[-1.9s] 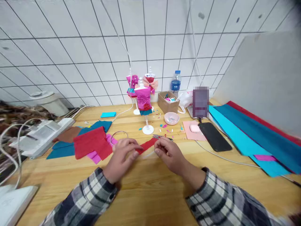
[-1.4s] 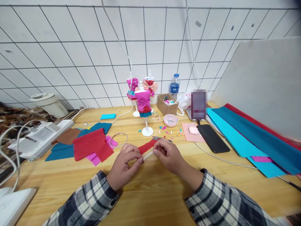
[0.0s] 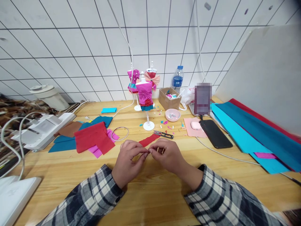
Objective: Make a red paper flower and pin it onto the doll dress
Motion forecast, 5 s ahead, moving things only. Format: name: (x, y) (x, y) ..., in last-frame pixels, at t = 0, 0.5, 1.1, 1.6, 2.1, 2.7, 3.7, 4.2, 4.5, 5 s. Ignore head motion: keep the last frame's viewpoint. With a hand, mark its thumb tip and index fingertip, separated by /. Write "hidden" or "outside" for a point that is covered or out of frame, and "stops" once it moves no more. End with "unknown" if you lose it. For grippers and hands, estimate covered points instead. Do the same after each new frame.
black thread snips: (164, 134) (164, 134) (164, 134) (164, 134) (164, 134) (164, 134) (164, 134) (163, 134) (165, 129) (169, 128)
thin strip of tape: (149, 152) (149, 146) (146, 150) (144, 149) (145, 147) (146, 153) (178, 146) hidden hidden hidden
left hand: (147, 153)/(149, 153) (143, 150)/(144, 154) (140, 151)/(137, 156) (141, 150)/(136, 156) (141, 149)/(137, 154) (146, 155)/(143, 160) (177, 161)/(175, 156) (137, 143)/(147, 141) (144, 154)/(147, 152) (147, 158)/(150, 153)
right hand: (151, 150)/(149, 152) (156, 143)/(157, 144) (170, 123)/(172, 125) (176, 93)/(176, 92) (178, 97)/(184, 91) (149, 153)/(147, 152) (183, 144)/(182, 146) (170, 137)/(169, 134) (170, 130)/(168, 129) (155, 153)/(151, 154)

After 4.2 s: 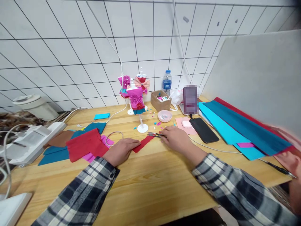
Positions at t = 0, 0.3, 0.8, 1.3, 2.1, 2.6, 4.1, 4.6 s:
black thread snips: (157, 135) (158, 130) (162, 129) stops
left hand: (132, 146)/(142, 144) (140, 156)/(143, 154) (143, 160)/(145, 155) (143, 157)/(144, 153) (144, 155)/(144, 157) stops
right hand: (163, 138)/(162, 135) (163, 131)/(162, 130) (150, 154)/(146, 156) (147, 154)/(146, 155) (146, 154)/(147, 154) stops

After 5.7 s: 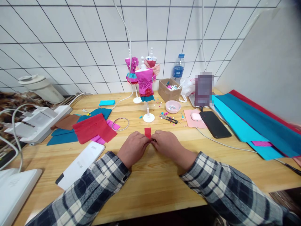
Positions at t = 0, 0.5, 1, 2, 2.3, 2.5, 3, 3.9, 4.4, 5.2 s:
red crepe paper strip: (148, 134) (148, 134) (150, 135) (149, 136) (150, 136) (150, 136) (149, 136) (150, 138) (150, 139) (151, 139)

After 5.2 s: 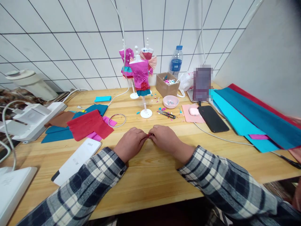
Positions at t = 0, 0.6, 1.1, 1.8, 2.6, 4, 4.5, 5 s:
red crepe paper strip: (149, 135) (148, 136) (146, 136) (146, 137) (145, 130) (147, 128) (150, 130) (146, 129)
left hand: (148, 138)/(148, 138) (147, 138)/(147, 138) (148, 138)/(148, 133) (144, 138)/(145, 139) (144, 133)/(143, 135) (148, 130)/(147, 133) (147, 133)/(147, 136) (146, 131)/(145, 132)
right hand: (149, 136)/(150, 138) (151, 135)/(149, 134) (150, 136)/(151, 137) (148, 136)/(149, 139) (178, 130)/(177, 132) (147, 130)/(148, 132) (147, 134)/(149, 135) (147, 133)/(147, 134)

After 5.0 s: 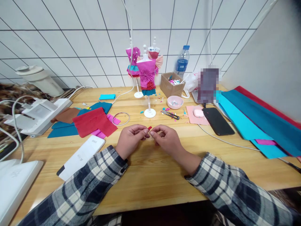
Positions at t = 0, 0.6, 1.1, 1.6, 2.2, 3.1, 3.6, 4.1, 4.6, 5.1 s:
red crepe paper strip: (150, 129) (150, 127) (156, 146) (152, 135) (155, 136) (151, 136) (151, 130) (151, 136) (153, 133) (153, 134)
left hand: (150, 131)/(149, 131) (148, 129)/(148, 131) (152, 145)/(156, 146) (149, 136)/(148, 137) (150, 137)/(152, 137) (153, 137)/(153, 139) (150, 133)/(151, 134) (148, 135)/(152, 134) (153, 137)/(154, 138) (153, 138)/(152, 140)
right hand: (151, 133)/(151, 134) (154, 131)/(151, 132) (156, 139)/(157, 140) (153, 138)/(154, 139) (152, 133)/(152, 137) (154, 138)/(154, 138) (151, 136)/(150, 127) (152, 137)/(154, 137) (151, 137)/(151, 131) (155, 137)/(153, 127)

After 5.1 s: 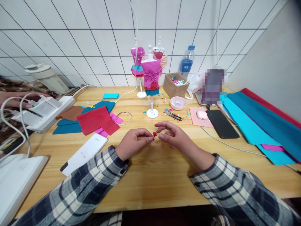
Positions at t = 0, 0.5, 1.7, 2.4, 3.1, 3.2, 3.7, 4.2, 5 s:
red crepe paper strip: (155, 134) (156, 134) (155, 135) (154, 136) (152, 136) (154, 137) (148, 129) (146, 128) (150, 131)
black thread snips: (174, 116) (174, 116) (174, 116) (174, 116) (172, 114) (171, 113) (172, 116) (154, 130) (153, 132)
left hand: (155, 138)/(154, 140) (155, 136)/(155, 133) (153, 135)/(151, 136) (151, 136)/(154, 137) (152, 137)/(153, 139) (153, 137)/(155, 139) (148, 130)/(148, 132) (146, 130)/(147, 130) (149, 132)/(150, 133)
right hand: (157, 137)/(155, 127) (158, 135)/(157, 134) (156, 134)/(154, 131) (155, 137)/(155, 138) (176, 111)/(177, 112) (175, 112)/(176, 112) (178, 119)/(176, 118) (156, 130)/(154, 136) (152, 134)/(154, 138)

